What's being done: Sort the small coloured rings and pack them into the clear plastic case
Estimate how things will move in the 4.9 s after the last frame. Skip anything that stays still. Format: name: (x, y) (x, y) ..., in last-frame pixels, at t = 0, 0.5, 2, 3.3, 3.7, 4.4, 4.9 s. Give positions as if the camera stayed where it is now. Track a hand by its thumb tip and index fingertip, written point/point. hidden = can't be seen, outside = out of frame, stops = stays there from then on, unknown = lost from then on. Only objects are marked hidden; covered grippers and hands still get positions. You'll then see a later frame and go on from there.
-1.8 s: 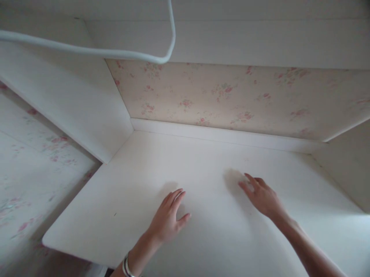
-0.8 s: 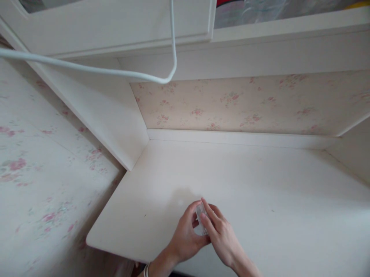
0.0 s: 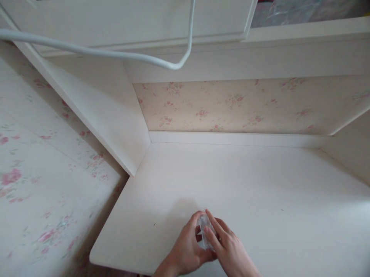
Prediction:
clear plastic case: (203, 232) (196, 222) (169, 174) (192, 207) (191, 208) (191, 211) (195, 209)
clear plastic lid: hidden (201, 219) (221, 209) (195, 204) (194, 205) (194, 207) (197, 207)
bunch of small coloured rings: hidden (198, 224) (179, 171) stops
left hand: (219, 259)/(208, 215) (210, 242)/(199, 206) (174, 179)/(168, 165) (203, 220)/(188, 197) (202, 221)/(187, 197) (202, 221)/(186, 197) (197, 218)/(186, 196)
right hand: (208, 230)/(204, 212) (208, 223)/(202, 207) (227, 219)/(221, 208) (196, 219)/(196, 199) (196, 219)/(198, 199) (201, 216)/(198, 204) (205, 213)/(201, 203)

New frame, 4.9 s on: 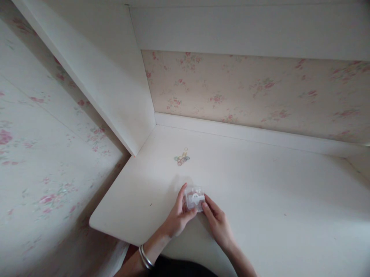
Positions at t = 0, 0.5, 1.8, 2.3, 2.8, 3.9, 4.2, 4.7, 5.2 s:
clear plastic case: (194, 200) (198, 205) (277, 178) (288, 181) (299, 185) stops
clear plastic lid: (196, 199) (199, 205) (278, 178) (289, 181) (300, 185) stops
bunch of small coloured rings: (182, 158) (182, 158) (182, 158) (182, 158) (182, 158) (202, 165) (208, 167) stops
left hand: (195, 209)/(186, 184) (197, 208)/(195, 192) (195, 200)/(197, 198) (199, 202)/(200, 200) (193, 192)/(195, 194) unknown
right hand: (204, 205)/(201, 194) (210, 202)/(203, 195) (289, 186)/(290, 187) unknown

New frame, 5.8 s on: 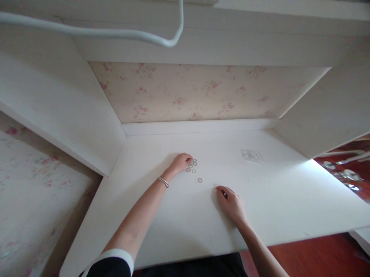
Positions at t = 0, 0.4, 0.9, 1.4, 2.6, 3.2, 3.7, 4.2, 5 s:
left hand: (191, 161)/(194, 161) (184, 163)/(188, 161) (189, 172)/(191, 168) (195, 176)/(191, 167) (183, 179)/(185, 179) (178, 176)/(179, 175) (179, 177)/(180, 176) (190, 160)/(190, 161) (189, 161)/(189, 161)
right hand: (219, 189)/(216, 188) (204, 186)/(200, 183) (195, 170)/(193, 163) (210, 166)/(206, 165) (205, 155)/(203, 156) (191, 181)/(189, 182) (203, 182)/(200, 184) (207, 186)/(203, 189) (207, 188)/(203, 190)

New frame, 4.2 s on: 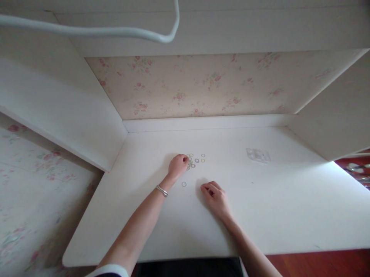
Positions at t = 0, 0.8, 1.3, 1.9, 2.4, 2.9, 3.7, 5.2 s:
small blue ring: hidden hidden (184, 175) (184, 183) stops
small blue ring: (203, 155) (203, 155) (203, 155) (203, 155) (203, 155) (203, 155) (205, 154) (184, 183)
left hand: (189, 159)/(189, 160) (189, 160)/(189, 160) (185, 174)/(185, 177) (184, 183)/(184, 183) (186, 187)/(186, 183) (184, 185)/(185, 183) (173, 180)/(177, 181) (171, 179)/(175, 179)
right hand: (204, 187)/(201, 189) (204, 188)/(200, 190) (203, 189)/(199, 190) (202, 188)/(199, 190) (201, 188)/(199, 190) (201, 188)/(198, 190) (207, 154)/(206, 155) (187, 180)/(186, 182)

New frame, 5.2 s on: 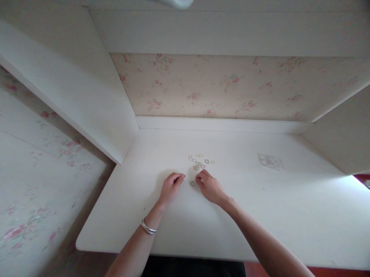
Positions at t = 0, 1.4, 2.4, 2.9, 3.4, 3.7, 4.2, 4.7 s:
small blue ring: (206, 162) (207, 162) (194, 183) stops
left hand: (183, 176)/(186, 177) (210, 161)/(209, 162) (194, 182)/(195, 185) (194, 182)/(195, 182) (191, 180)/(193, 180) stops
right hand: (198, 179)/(197, 182) (217, 187)/(213, 189) (215, 189)/(211, 190) (215, 189)/(211, 191) (214, 190)/(210, 191) (212, 189)/(209, 190) (205, 171)/(202, 169) (205, 169)/(203, 169)

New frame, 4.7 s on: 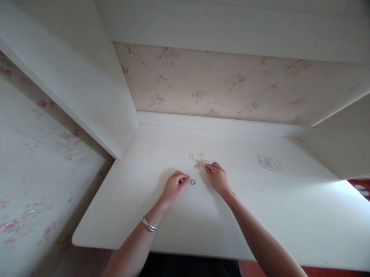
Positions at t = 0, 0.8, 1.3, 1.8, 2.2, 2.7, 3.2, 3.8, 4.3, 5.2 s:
small pink ring: (204, 166) (199, 182) stops
small pink ring: hidden hidden hidden (196, 165) (200, 180) stops
small pink ring: hidden hidden hidden hidden (198, 166) (198, 166) (198, 166) (198, 166) (200, 182) (202, 182)
left hand: (189, 179)/(191, 179) (190, 177)/(191, 177) (201, 168)/(203, 166) (201, 166)/(201, 166) (203, 181)/(205, 181) (203, 185)/(205, 185) (182, 177)/(182, 176) (182, 178)/(184, 178) (183, 179)/(185, 179) (195, 170)/(197, 170)
right hand: (207, 168)/(204, 168) (211, 186)/(206, 185) (214, 187)/(209, 188) (216, 188)/(209, 187) (215, 187)/(209, 187) (214, 188)/(208, 187) (206, 176)/(203, 174) (201, 169)/(198, 169) (205, 186)/(200, 184) (212, 181)/(207, 180)

